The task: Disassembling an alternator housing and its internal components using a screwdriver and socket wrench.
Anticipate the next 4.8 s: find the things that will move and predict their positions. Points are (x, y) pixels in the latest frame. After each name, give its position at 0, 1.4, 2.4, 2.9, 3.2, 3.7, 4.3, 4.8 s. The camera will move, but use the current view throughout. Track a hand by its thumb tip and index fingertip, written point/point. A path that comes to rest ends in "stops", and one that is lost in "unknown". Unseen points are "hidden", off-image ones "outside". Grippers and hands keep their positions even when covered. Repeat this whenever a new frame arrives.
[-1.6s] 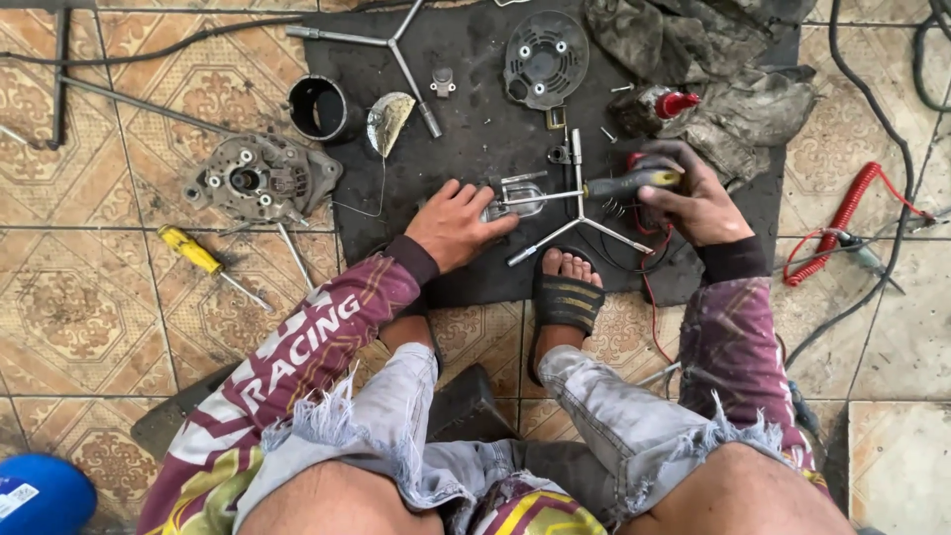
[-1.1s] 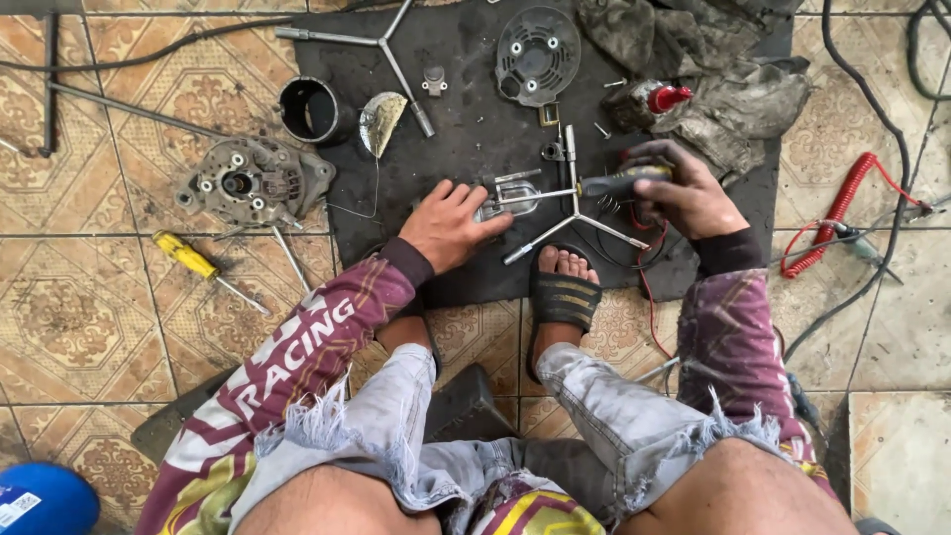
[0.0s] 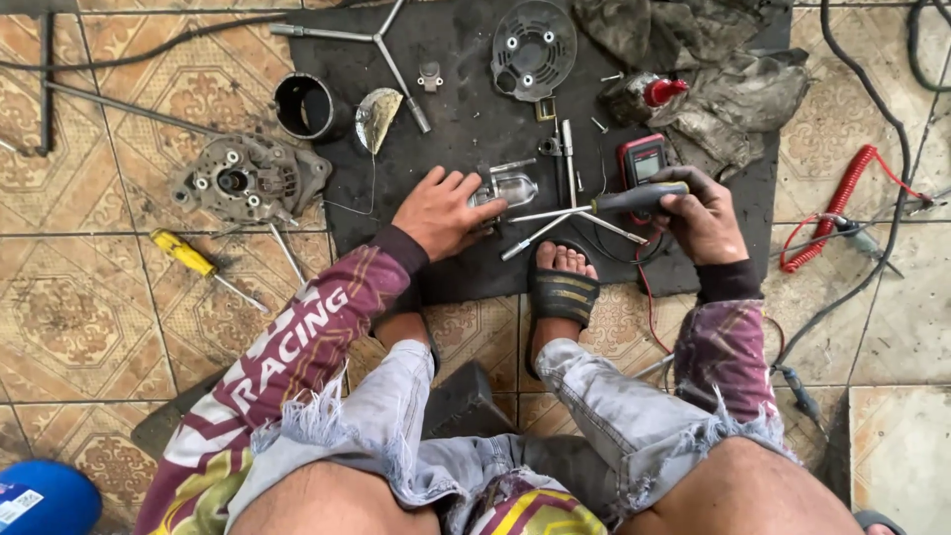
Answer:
black and yellow screwdriver: (609, 204) (600, 211) (598, 205) (594, 204) (593, 206) (590, 206) (589, 203) (641, 196)
left hand: (496, 226)/(502, 200) (503, 224)/(507, 197) (502, 227)/(499, 196) (502, 226)/(500, 197) (501, 227)/(500, 196) (501, 226)/(500, 193) (498, 226)/(494, 193) (451, 221)/(496, 173)
right hand: (666, 197)/(657, 175) (655, 231)/(662, 229) (636, 202)/(633, 164) (633, 197)/(630, 169) (641, 170)/(633, 179) (637, 180)/(630, 185) (630, 188)/(627, 187) (690, 201)/(684, 192)

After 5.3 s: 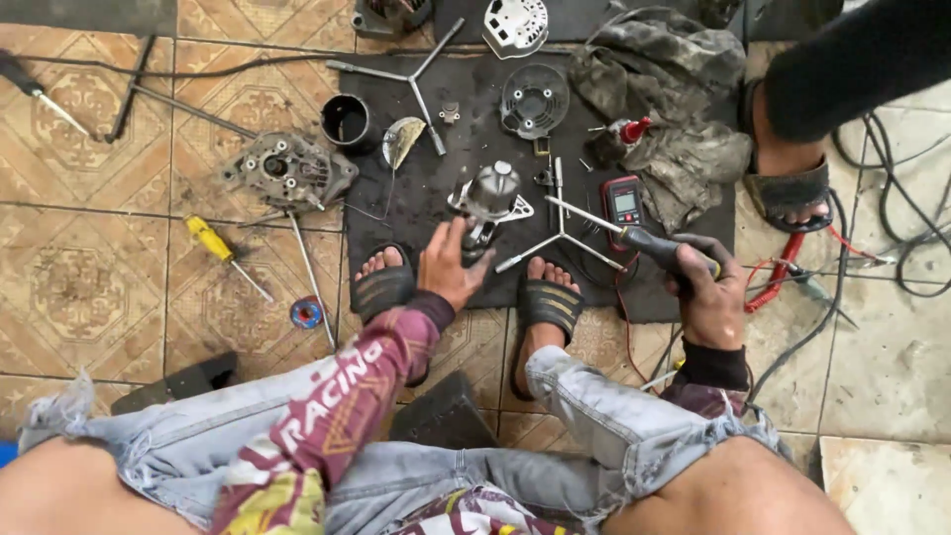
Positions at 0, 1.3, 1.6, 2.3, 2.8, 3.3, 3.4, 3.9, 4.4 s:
black and yellow screwdriver: (636, 238) (549, 209) (528, 184) (504, 197) (450, 169) (451, 172) (479, 195) (482, 227) (482, 235)
silver and black motor assembly: (487, 205) (487, 230) (491, 228) (499, 225) (499, 225) (499, 225) (507, 190) (504, 205) (505, 218)
left hand: (491, 252)/(472, 227) (490, 287)/(473, 254) (539, 227)/(534, 164) (471, 142)/(512, 173) (425, 143)/(459, 142) (478, 174)/(458, 165) (500, 207)/(483, 195) (491, 250)/(481, 227) (487, 260)/(478, 232)
right hand: (685, 246)/(679, 236) (518, 238)/(549, 209) (507, 192)/(541, 163) (627, 366)/(604, 361) (542, 243)/(553, 227) (480, 196)/(482, 153) (495, 231)/(511, 208) (531, 265)/(506, 237) (533, 266)/(507, 233)

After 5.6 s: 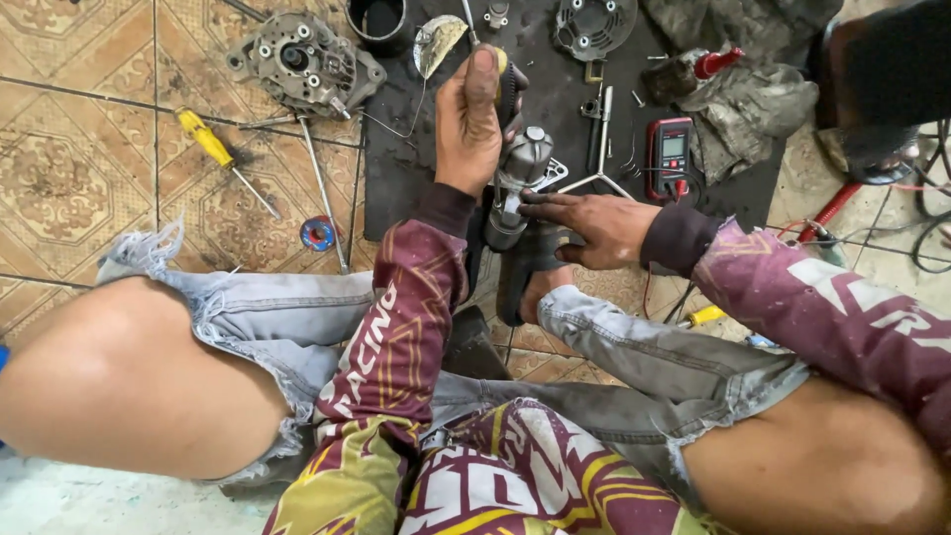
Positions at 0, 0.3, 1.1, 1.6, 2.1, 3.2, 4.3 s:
black and yellow screwdriver: (502, 89) (523, 74) (527, 88) (536, 80) (546, 71) (569, 46) (543, 63)
silver and black motor assembly: (519, 186) (520, 191) (518, 191) (523, 209) (524, 198) (520, 179) (520, 179)
black-handled claw hammer: hidden hidden hidden (855, 201) (855, 201) (721, 96) outside
left hand: (480, 61)/(520, 91) (552, 71)/(546, 65) (562, 109)/(542, 89) (570, 82)/(556, 80) (598, 63)/(566, 54) (620, 53)/(590, 40) (577, 68)/(565, 81)
right hand: (572, 255)/(525, 208) (573, 258)/(524, 208) (565, 252)/(526, 213) (562, 264)/(527, 229) (565, 272)/(545, 234) (655, 135)/(651, 132) outside

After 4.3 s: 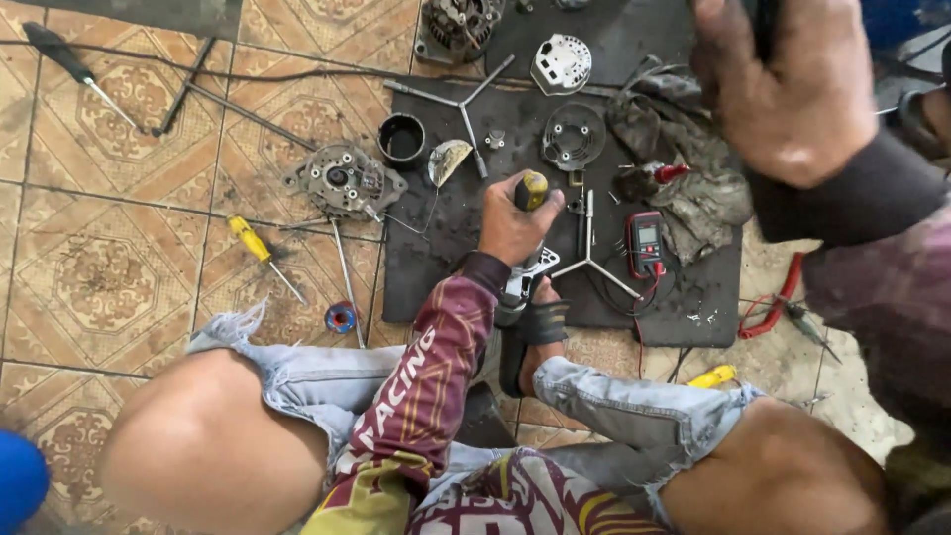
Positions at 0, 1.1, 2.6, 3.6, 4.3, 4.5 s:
black and yellow screwdriver: (529, 193) (509, 205) (537, 175) (547, 199) (552, 212) (547, 224)
black-handled claw hammer: (761, 22) (629, 116) (652, 111) (665, 98) (636, 161) (698, 128)
left hand: (555, 197)/(546, 206) (539, 219)/(528, 221) (568, 181)/(553, 189) (570, 202)/(558, 211) (575, 225)/(568, 213) (570, 235)/(563, 231)
right hand: outside (623, 147)/(643, 131) (639, 136)/(662, 135) (660, 103)/(699, 116) (618, 189)/(654, 191) (671, 126)/(691, 135)

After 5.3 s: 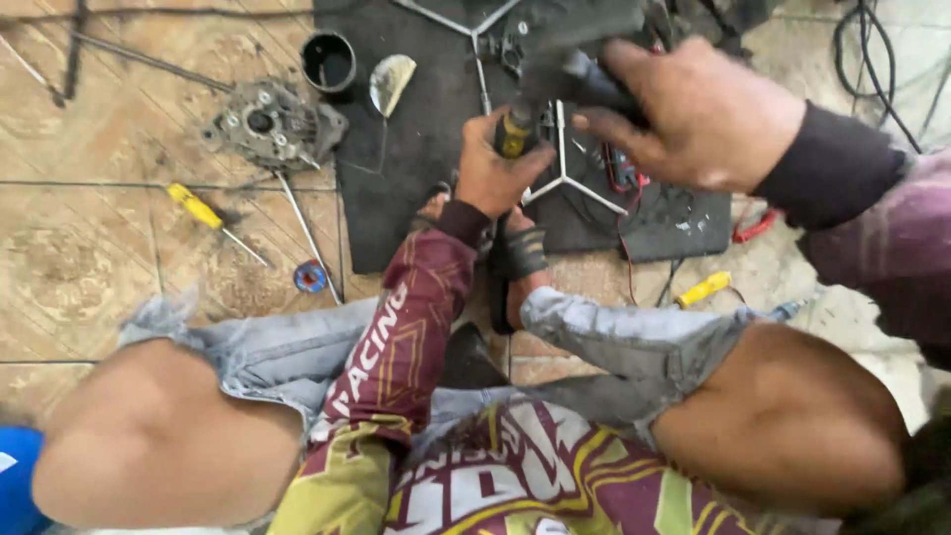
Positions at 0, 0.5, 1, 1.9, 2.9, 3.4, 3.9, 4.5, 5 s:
black and yellow screwdriver: (514, 134) (514, 130) (508, 97) (389, 223) stops
silver and black motor assembly: (459, 165) (459, 165) (459, 165) (500, 120) (521, 172) (530, 158) (538, 164) (524, 148) (530, 136)
black-handled claw hammer: (591, 77) (611, 84) (666, 92) (644, 231) stops
left hand: (544, 150)/(539, 133) (547, 152)/(539, 130) (555, 103)/(535, 92) (504, 181)/(457, 164) (461, 109)/(475, 162) (538, 146)/(466, 150) (530, 163)/(482, 131) (528, 162)/(483, 138) (531, 160)/(490, 134)
right hand: (599, 122)/(628, 94) (608, 130)/(646, 106) (640, 117)/(645, 131) (546, 150)/(557, 135) (510, 219)/(518, 144) (505, 195)/(539, 135) (521, 209)/(532, 146) (519, 199)/(527, 149) (518, 186)/(523, 138)

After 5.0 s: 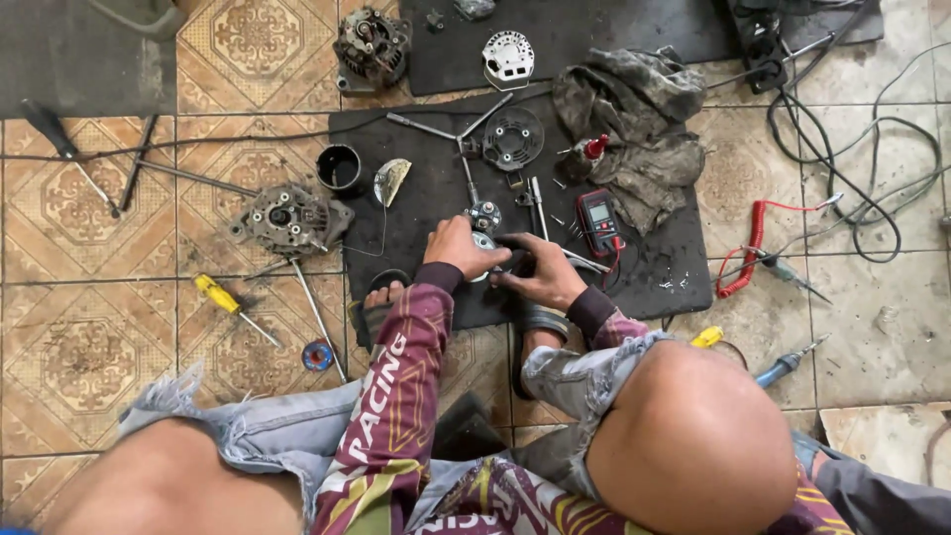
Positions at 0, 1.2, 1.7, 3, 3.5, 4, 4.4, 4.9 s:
silver and black motor assembly: (487, 242) (472, 244) (467, 234) (490, 262) stops
left hand: (507, 256)/(474, 237) (486, 233)/(461, 221) (483, 233)/(465, 208) (505, 290)/(490, 243) (501, 288)/(490, 239) (503, 286)/(490, 245) stops
right hand: (498, 279)/(500, 239) (507, 117)/(502, 109) (495, 49)/(507, 45) (502, 260)/(504, 251) (512, 256)/(513, 253) (512, 257)/(507, 241) (510, 257)/(510, 246) (512, 250)/(510, 249)

